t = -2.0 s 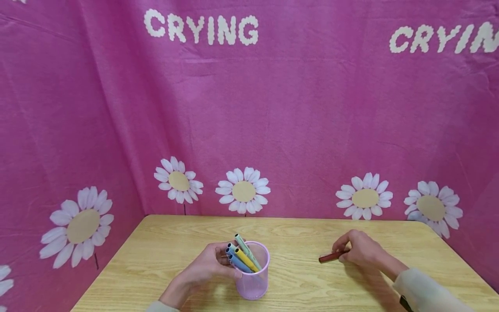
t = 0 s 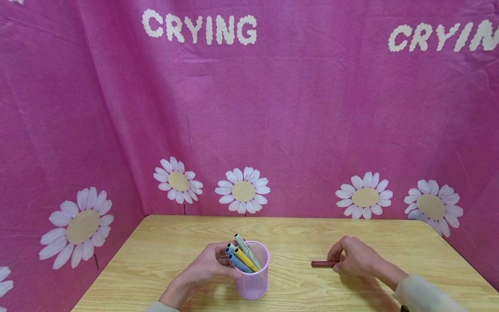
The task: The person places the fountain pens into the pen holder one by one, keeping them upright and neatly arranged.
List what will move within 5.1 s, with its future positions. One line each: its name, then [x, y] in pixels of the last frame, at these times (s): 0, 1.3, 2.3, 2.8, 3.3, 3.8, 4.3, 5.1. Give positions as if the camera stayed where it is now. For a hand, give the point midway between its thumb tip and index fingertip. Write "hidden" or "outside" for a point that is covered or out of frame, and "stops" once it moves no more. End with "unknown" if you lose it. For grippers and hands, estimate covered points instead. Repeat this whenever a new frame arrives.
dark red-brown fountain pen: [333, 263] [330, 265] [326, 262] [323, 261] [314, 259] [303, 256] [293, 251] [273, 232]
right hand: [332, 262] [328, 263] [321, 259] [317, 256] [309, 253] [299, 250] [290, 244] [273, 226]

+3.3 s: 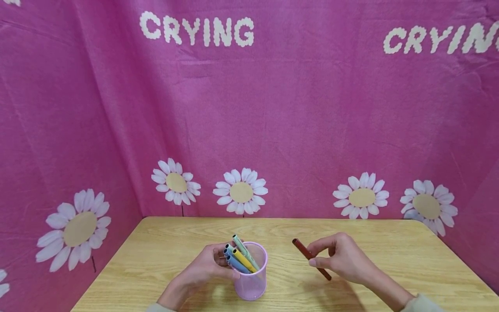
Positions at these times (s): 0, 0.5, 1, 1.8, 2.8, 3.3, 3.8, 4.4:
dark red-brown fountain pen: [312, 259] [301, 256] [290, 251] [271, 232] [257, 236] [256, 242] [257, 245] [258, 248]
right hand: [307, 253] [297, 250] [288, 244] [270, 227] [258, 230] [257, 235] [257, 236] [258, 241]

